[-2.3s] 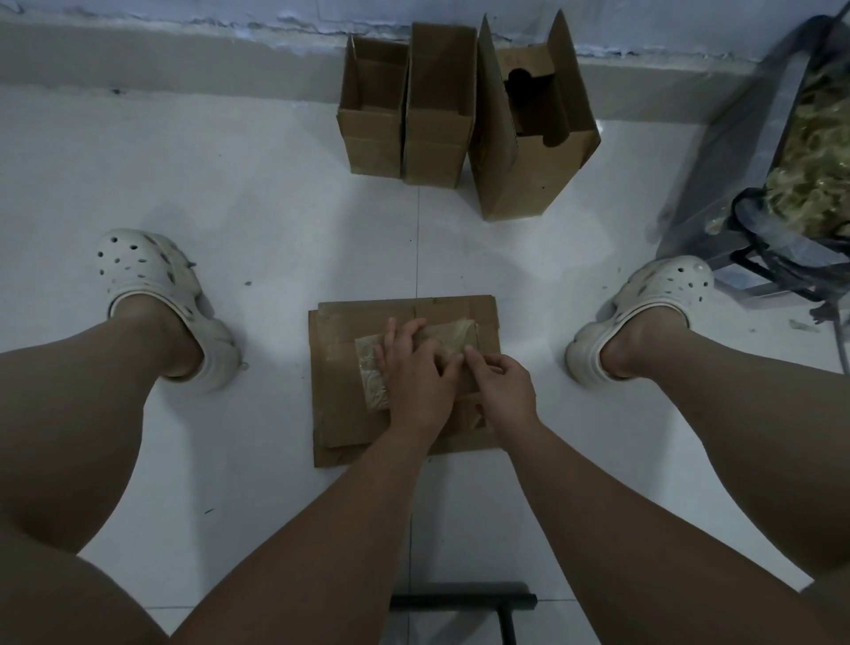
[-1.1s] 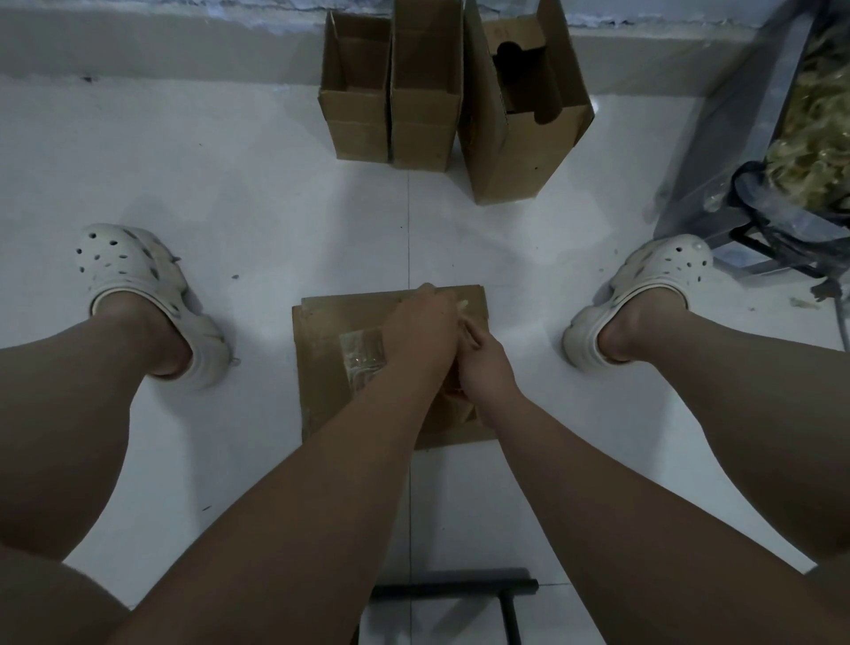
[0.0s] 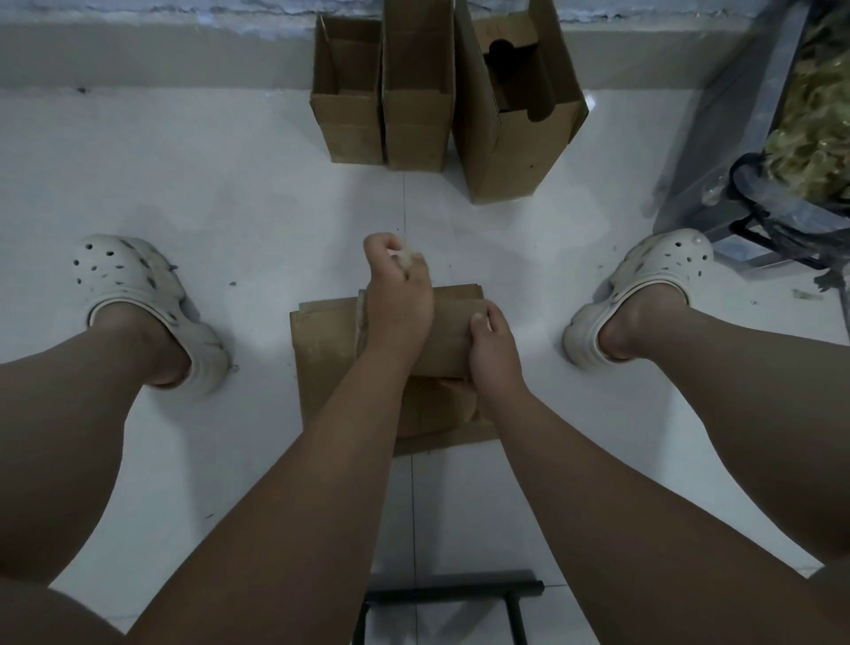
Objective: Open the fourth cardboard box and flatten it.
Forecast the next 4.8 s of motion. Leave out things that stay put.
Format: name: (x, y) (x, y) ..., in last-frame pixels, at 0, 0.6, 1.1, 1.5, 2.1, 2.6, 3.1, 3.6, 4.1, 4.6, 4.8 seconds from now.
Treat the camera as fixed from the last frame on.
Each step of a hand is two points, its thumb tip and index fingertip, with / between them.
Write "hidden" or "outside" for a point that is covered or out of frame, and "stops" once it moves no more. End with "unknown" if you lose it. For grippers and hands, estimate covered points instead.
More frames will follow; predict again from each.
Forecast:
small brown cardboard box: (436, 339) (440, 336) (429, 331) (438, 326) (444, 328) (441, 332) (442, 336) (447, 337) (434, 329) (405, 317) (394, 314)
strip of clear packing tape: (404, 261) (394, 312) (384, 305) (393, 311) (394, 289) (430, 278) (415, 270) (385, 271) hidden hidden hidden
left hand: (412, 250)/(404, 241) (434, 325)/(391, 314) (398, 312)/(382, 332) (382, 304)/(361, 317) (412, 277)/(367, 260) (406, 305)/(402, 304) (398, 296)/(389, 311) (413, 296)/(392, 285) (420, 294)/(401, 273) (367, 270)/(366, 276) (352, 261)/(351, 271)
right hand: (480, 314)/(478, 297) (471, 309)/(494, 296) (407, 366)/(437, 282) (450, 355)/(460, 282) (462, 358)/(470, 288) (453, 359)/(464, 288) (449, 370)/(472, 296) (451, 377)/(472, 300) (443, 365)/(454, 287) (413, 354)/(425, 266) (415, 346)/(413, 258)

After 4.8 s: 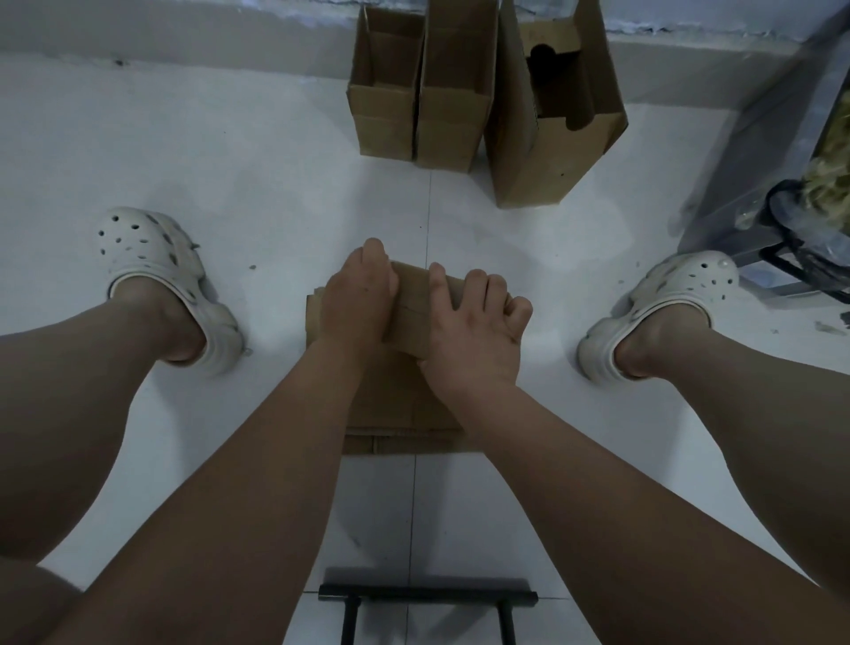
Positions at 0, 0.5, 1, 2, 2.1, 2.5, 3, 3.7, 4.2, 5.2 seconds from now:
small brown cardboard box: (414, 313) (395, 298) (411, 319) (441, 348) (444, 350) (449, 354) (462, 348) (451, 351) stops
strip of clear packing tape: hidden hidden hidden (399, 338) (402, 345) (412, 343) (425, 340) (405, 338) (409, 341) (408, 356)
left hand: (376, 255)/(375, 265) (333, 261)/(340, 264) (355, 276)/(361, 286) (413, 294)/(415, 312) (415, 299)/(423, 319) (432, 297)/(441, 323) (425, 297)/(442, 316) (398, 303)/(419, 313) (400, 329)/(417, 330) (394, 357)/(406, 368)
right hand: (433, 346)/(439, 258) (425, 324)/(407, 243) (439, 361)/(433, 278) (453, 385)/(462, 301) (461, 385)/(466, 306) (438, 386)/(462, 315) (450, 383)/(465, 303) (437, 387)/(453, 307) (437, 380)/(465, 305) (433, 372)/(473, 296)

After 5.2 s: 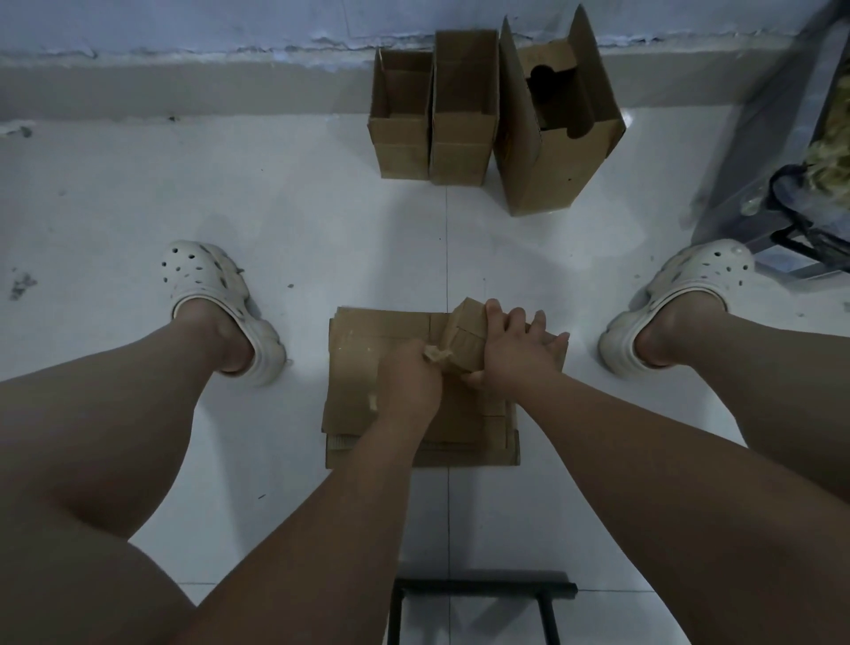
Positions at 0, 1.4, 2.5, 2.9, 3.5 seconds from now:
small brown cardboard box: (478, 340) (470, 343) (460, 383) stops
strip of clear packing tape: (436, 354) (391, 350) (440, 272) (455, 284) (481, 305)
left hand: (423, 355)/(434, 365) (397, 346)/(403, 328) (456, 266)/(432, 236) (498, 264)/(488, 238) (420, 199)/(436, 179)
right hand: (460, 370)/(493, 296) (444, 374)/(470, 286) (446, 277)/(423, 272) (486, 220)/(472, 236) (465, 239)/(431, 275)

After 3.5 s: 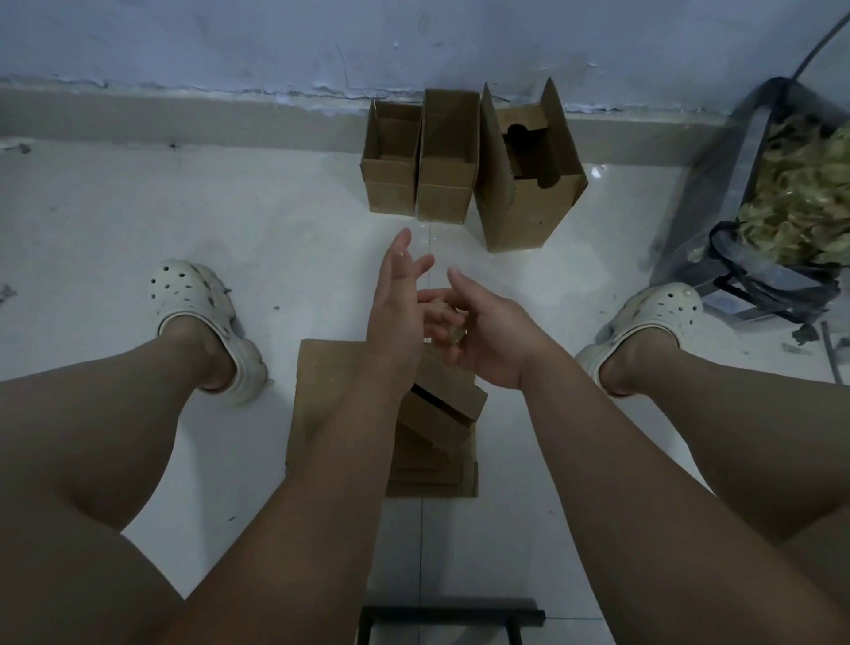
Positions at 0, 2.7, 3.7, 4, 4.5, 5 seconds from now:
strip of clear packing tape: (456, 330) (591, 259) (583, 286) (654, 233) hidden hidden
left hand: (404, 235)/(419, 219) (511, 283)/(529, 292) (472, 293)/(488, 293) (511, 288)/(530, 291) (552, 269)/(573, 273) (483, 269)/(478, 251)
right hand: (443, 271)/(412, 302) (679, 179)/(646, 196) (567, 309)/(569, 306) (649, 241)/(657, 253) (773, 231)/(769, 214) (613, 229)/(611, 221)

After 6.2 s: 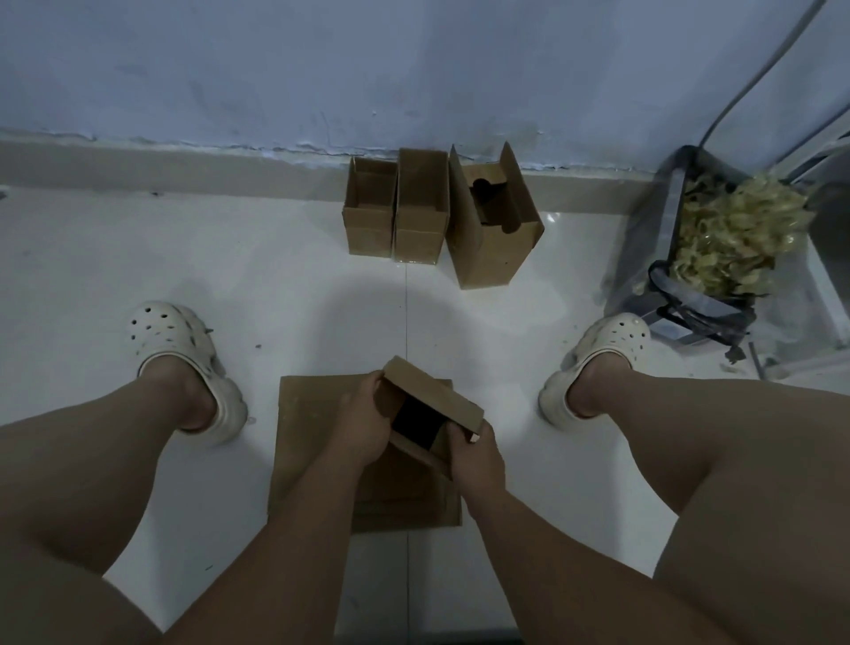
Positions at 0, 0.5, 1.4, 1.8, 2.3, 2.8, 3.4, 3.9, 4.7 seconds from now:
small brown cardboard box: (425, 415) (435, 412) (427, 376) (439, 337) (440, 361) (435, 401) (452, 372) (447, 380) (441, 397)
left hand: (390, 399)/(396, 372) (416, 409)/(386, 385) (385, 387)/(385, 377) (288, 305)/(325, 313) (375, 306)/(390, 322) (401, 363)/(385, 365) (389, 312)/(396, 357) (387, 339)/(381, 373) (357, 339)/(360, 337)
right hand: (451, 420)/(467, 417) (444, 418)/(479, 413) (485, 360)/(473, 334) (507, 364)/(494, 354) (495, 399)/(474, 394) (475, 426)/(464, 424) (472, 417)/(451, 439) (478, 413)/(453, 422) (509, 393)/(505, 398)

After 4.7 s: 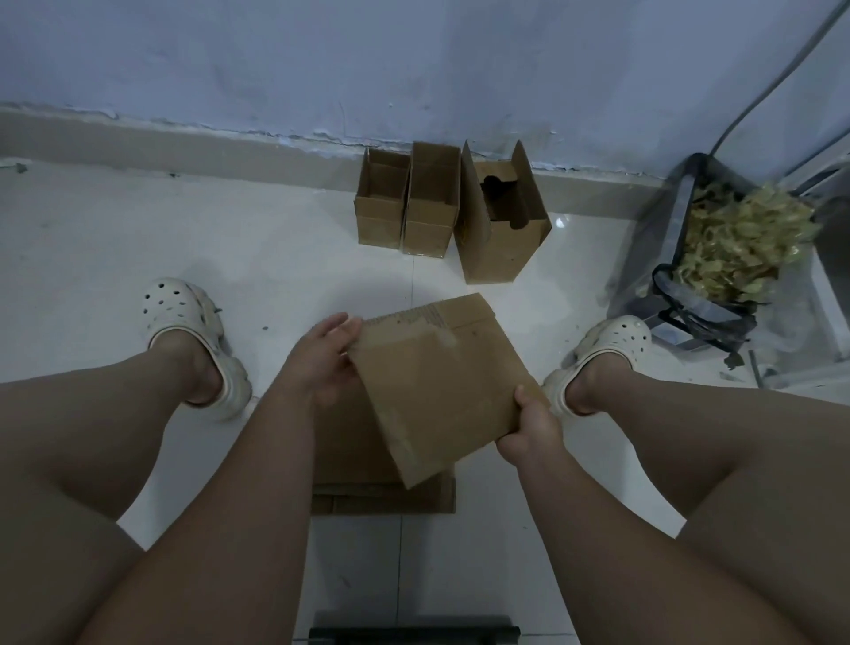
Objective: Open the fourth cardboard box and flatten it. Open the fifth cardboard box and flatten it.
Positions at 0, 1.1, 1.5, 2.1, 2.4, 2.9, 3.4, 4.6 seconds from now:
small brown cardboard box: (441, 386) (361, 419) (366, 409) (383, 408) stops
large brown cardboard box with notched flaps: (502, 218) (502, 218) (502, 218) (500, 218) (518, 251) (466, 276) (410, 341) (391, 376)
left hand: (362, 322)/(365, 321) (363, 438)/(361, 399) (366, 442)/(367, 396) (382, 376)/(377, 365) (397, 353)/(394, 344) (333, 277)/(350, 291) (333, 311)/(328, 330) (355, 360)/(347, 374)
right hand: (507, 384)/(503, 390) (432, 458)/(436, 448) (465, 319)/(473, 300) (499, 257)/(496, 260) (536, 236)/(521, 240) (541, 245)/(533, 228) (511, 322)/(499, 323) (471, 371)/(459, 373)

